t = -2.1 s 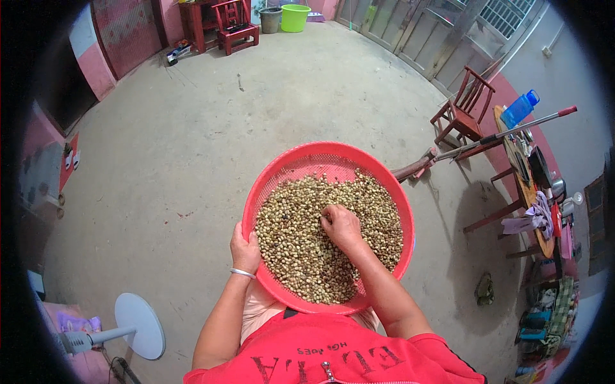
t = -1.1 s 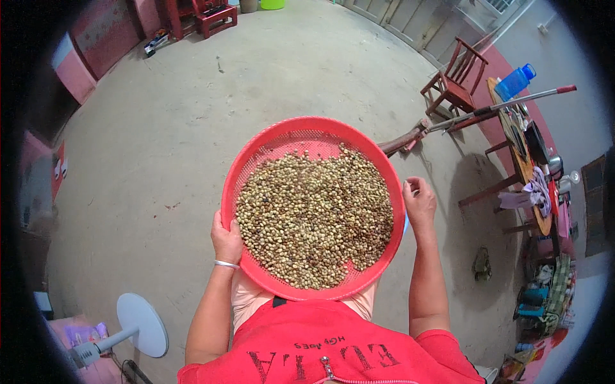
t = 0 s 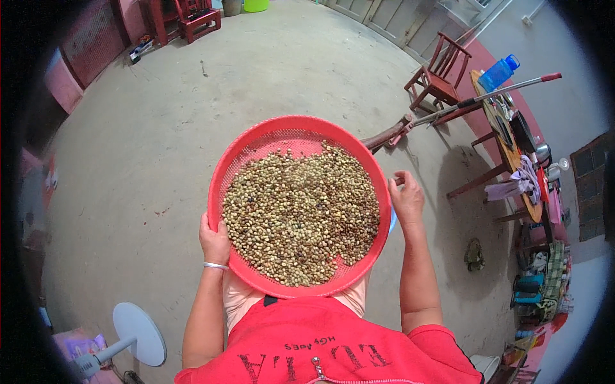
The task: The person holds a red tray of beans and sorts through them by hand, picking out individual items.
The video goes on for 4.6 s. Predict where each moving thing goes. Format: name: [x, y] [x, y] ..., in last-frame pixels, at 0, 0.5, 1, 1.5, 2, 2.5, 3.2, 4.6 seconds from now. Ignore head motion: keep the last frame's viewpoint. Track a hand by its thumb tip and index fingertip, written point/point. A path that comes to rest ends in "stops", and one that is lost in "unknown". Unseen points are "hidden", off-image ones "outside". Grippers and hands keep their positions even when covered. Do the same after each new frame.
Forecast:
right hand: [386, 182]/[392, 177] [323, 200]/[325, 196] [371, 188]/[374, 185] [325, 196]/[328, 193] [375, 187]/[378, 182] [326, 199]/[330, 196] [375, 197]/[378, 192] [322, 225]/[328, 223]

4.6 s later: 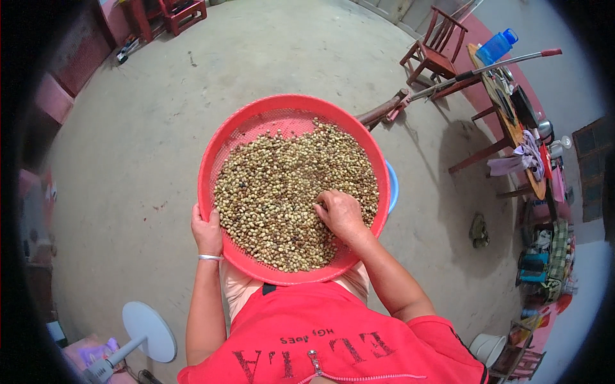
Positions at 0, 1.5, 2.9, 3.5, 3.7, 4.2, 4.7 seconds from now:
right hand: [317, 205]/[323, 203] [390, 182]/[395, 178] [313, 207]/[316, 202] [376, 188]/[380, 182] [339, 202]/[344, 198] [335, 202]/[340, 198] [360, 191]/[364, 187]

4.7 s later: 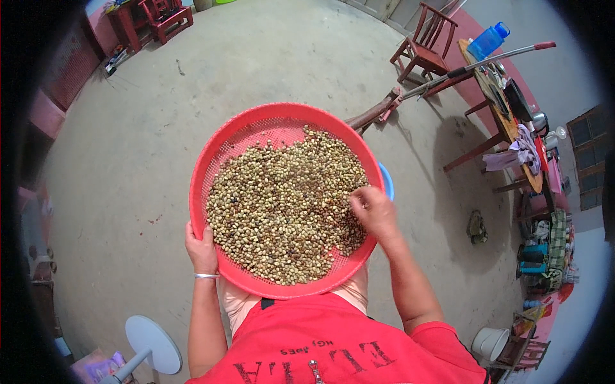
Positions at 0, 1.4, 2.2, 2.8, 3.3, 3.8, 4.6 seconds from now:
right hand: [355, 199]/[359, 195] [305, 239]/[295, 230] [292, 220]/[293, 215] [372, 190]/[378, 176] [299, 234]/[301, 229] [359, 196]/[363, 188] [385, 181]/[388, 178]

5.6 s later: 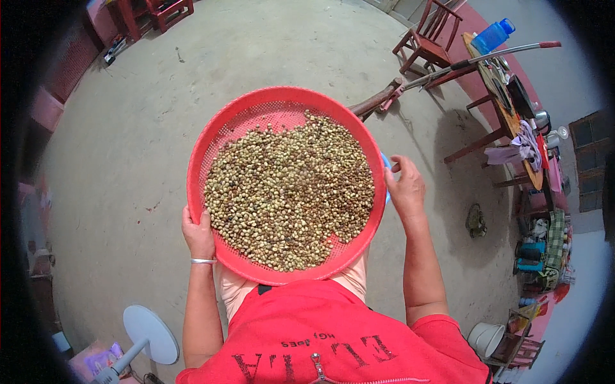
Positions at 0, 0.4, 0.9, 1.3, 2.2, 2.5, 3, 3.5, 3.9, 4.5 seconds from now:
right hand: [384, 169]/[389, 165] [319, 190]/[322, 183] [384, 170]/[390, 162] [312, 197]/[315, 190] [336, 178]/[340, 172] [335, 177]/[337, 173] [345, 173]/[348, 168] [363, 168]/[366, 163] [331, 176]/[334, 169] [383, 162]/[388, 159]

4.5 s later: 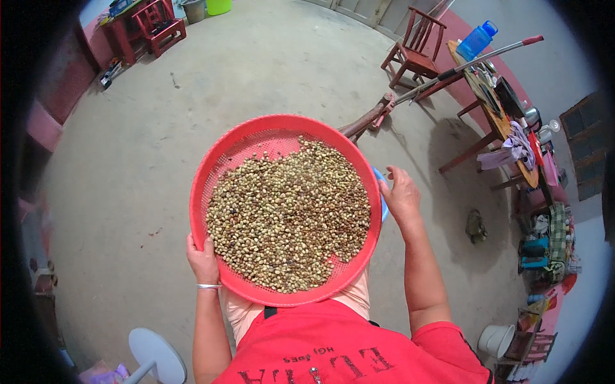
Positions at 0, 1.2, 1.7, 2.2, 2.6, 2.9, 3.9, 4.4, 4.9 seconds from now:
right hand: [377, 181]/[382, 177] [345, 196]/[348, 190] [352, 189]/[355, 185] [322, 205]/[324, 198] [340, 196]/[341, 191] [370, 189]/[373, 185] [361, 191]/[363, 184] [314, 211]/[316, 205] [339, 203]/[342, 196]

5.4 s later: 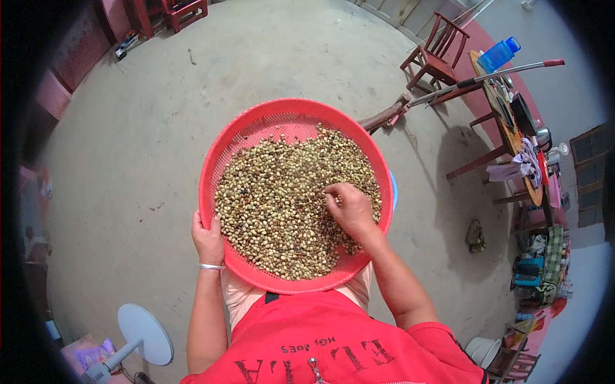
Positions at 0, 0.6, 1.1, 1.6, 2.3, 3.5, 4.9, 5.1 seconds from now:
left hand: [217, 216]/[211, 206] [215, 214]/[210, 205] [216, 215]/[211, 206] [216, 212]/[212, 203] [222, 218]/[215, 210] [207, 218]/[200, 204] [203, 217]/[204, 205] [199, 241]/[202, 230]
right hand: [332, 196]/[332, 190] [324, 194]/[325, 187] [334, 195]/[334, 190] [322, 191]/[325, 189] [313, 205]/[304, 191] [297, 222]/[303, 218] [328, 216]/[331, 209] [386, 199]/[391, 193]

